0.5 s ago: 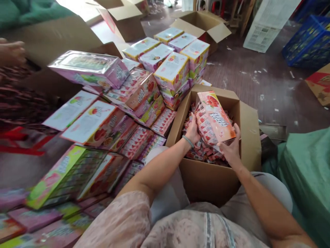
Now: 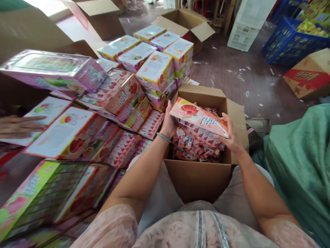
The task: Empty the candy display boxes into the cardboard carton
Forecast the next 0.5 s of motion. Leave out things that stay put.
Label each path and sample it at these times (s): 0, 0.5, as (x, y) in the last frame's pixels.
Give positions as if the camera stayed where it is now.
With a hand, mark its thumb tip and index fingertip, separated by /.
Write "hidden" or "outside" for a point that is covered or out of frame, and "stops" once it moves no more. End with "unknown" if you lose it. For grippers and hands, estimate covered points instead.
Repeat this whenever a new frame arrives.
red and orange grapefruit candy display box: (199, 121) (209, 117)
left hand: (170, 99)/(185, 102) (180, 102)/(193, 108)

